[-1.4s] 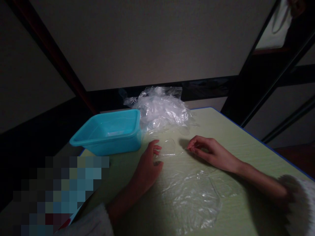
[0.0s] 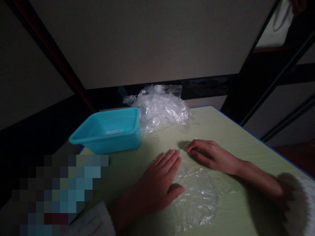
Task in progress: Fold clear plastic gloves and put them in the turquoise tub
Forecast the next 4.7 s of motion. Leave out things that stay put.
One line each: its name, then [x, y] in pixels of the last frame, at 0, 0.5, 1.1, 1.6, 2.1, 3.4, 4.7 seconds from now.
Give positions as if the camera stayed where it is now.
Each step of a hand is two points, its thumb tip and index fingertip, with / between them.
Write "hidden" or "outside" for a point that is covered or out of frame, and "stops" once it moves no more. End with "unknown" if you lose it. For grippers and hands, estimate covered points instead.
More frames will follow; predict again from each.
left hand: [180, 187]/[183, 160] [185, 196]/[189, 166] [181, 190]/[191, 191] [185, 203]/[192, 198] [200, 232]/[205, 208] outside/[203, 206] [204, 228]/[211, 202]
right hand: [192, 152]/[188, 155] [193, 151]/[189, 154] [202, 150]/[186, 143] [201, 150]/[185, 140] [196, 153]/[180, 145] [222, 157]/[202, 146] [196, 167]/[187, 145]

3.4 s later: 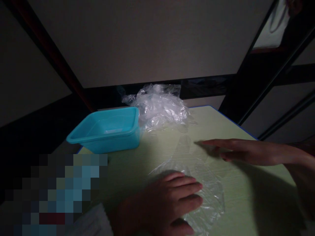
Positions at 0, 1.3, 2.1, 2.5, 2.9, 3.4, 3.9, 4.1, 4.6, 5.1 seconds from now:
clear plastic glove: [192, 180] [186, 176] [184, 174] [183, 172] [182, 173] [182, 171] [181, 172] [180, 171] [180, 169] [182, 168]
left hand: outside/[202, 203] [203, 225]/[209, 200] [209, 224]/[207, 193] [206, 219]/[207, 193] [203, 233]/[211, 210] [211, 224]/[217, 207] [213, 226]/[220, 206] [213, 225]/[220, 206] [214, 224]/[219, 203] [200, 203]/[205, 180]
right hand: [220, 156]/[201, 145] [194, 166]/[186, 144] [186, 155]/[174, 138] [191, 136]/[176, 132] [175, 148]/[163, 147] [168, 145]/[157, 142] [167, 137]/[156, 143] [162, 142]/[153, 146] [186, 136]/[174, 134] [191, 144]/[180, 138]

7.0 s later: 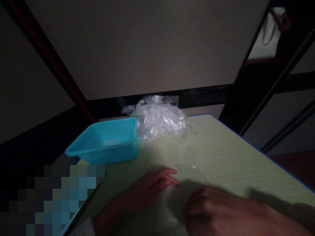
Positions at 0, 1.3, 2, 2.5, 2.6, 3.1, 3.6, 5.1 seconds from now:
clear plastic glove: [181, 187] [185, 172] [181, 165] [179, 162] [178, 162] [180, 164] stops
left hand: [170, 181]/[177, 174] [174, 173]/[183, 179] [167, 170]/[168, 171] [163, 174]/[164, 160] [163, 174]/[164, 159] [165, 178]/[165, 159] [166, 175]/[165, 152] [166, 175]/[164, 151]
right hand: outside [205, 180]/[192, 159] [193, 157]/[188, 143] [190, 153]/[188, 141] [189, 153]/[188, 141] [189, 153]/[188, 142] [188, 152]/[187, 142] [188, 166]/[186, 170]

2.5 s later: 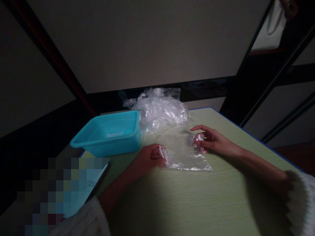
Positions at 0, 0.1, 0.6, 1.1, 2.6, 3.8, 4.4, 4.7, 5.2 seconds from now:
left hand: [167, 163]/[167, 150] [167, 163]/[167, 149] [169, 166]/[168, 149] [170, 164]/[168, 143] [169, 164]/[167, 142] [164, 163]/[154, 141] [161, 166]/[155, 142] stops
right hand: [193, 143]/[190, 132] [192, 143]/[190, 132] [192, 143]/[190, 133] [191, 143]/[190, 133] [192, 155]/[189, 159] [198, 143]/[190, 143] [195, 143]/[194, 141] [196, 145]/[200, 146] [193, 140]/[198, 143]

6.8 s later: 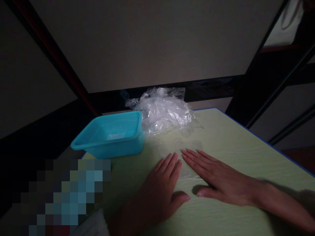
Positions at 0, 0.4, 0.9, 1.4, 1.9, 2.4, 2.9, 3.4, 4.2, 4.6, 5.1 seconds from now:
clear plastic glove: [183, 161] [184, 160] [186, 160] [185, 160] [186, 160] [187, 159] [197, 163] [193, 175] [184, 175] stops
left hand: [186, 197]/[183, 165] [184, 199]/[190, 170] [182, 197]/[187, 166] [176, 182]/[178, 165] [176, 182]/[178, 165] [166, 167]/[173, 165] [169, 161]/[168, 170] [172, 159]/[163, 162] [163, 158]/[161, 155] [156, 162]/[156, 148] [159, 163]/[163, 148]
right hand: [196, 196]/[182, 158] [202, 194]/[189, 156] [210, 190]/[195, 152] [214, 179]/[205, 177] [212, 173]/[206, 177] [213, 159]/[208, 162] [228, 148]/[224, 153] [211, 146]/[213, 152] [208, 164]/[199, 148] [210, 152]/[207, 149] [201, 161]/[192, 149]

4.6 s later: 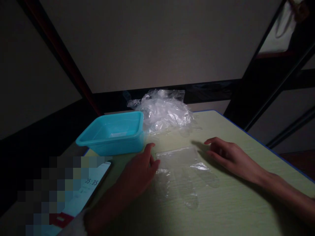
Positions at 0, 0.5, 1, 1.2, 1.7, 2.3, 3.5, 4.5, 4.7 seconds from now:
clear plastic glove: [182, 174] [183, 173] [180, 171] [180, 172] [181, 166] [183, 166] [185, 167] [186, 170] [184, 171]
left hand: [156, 160]/[156, 147] [159, 161]/[163, 146] [153, 156]/[157, 143] [156, 159]/[161, 146] [161, 159]/[161, 146] [157, 153]/[161, 147] [177, 187]/[192, 179] [166, 163]/[171, 171] [163, 158]/[168, 165]
right hand: [207, 151]/[204, 148] [199, 160]/[190, 148] [200, 158]/[191, 144] [200, 158]/[191, 146] [200, 158]/[192, 145] [207, 152]/[199, 147] [214, 160]/[204, 160] [202, 173]/[188, 143] [205, 178]/[186, 135]

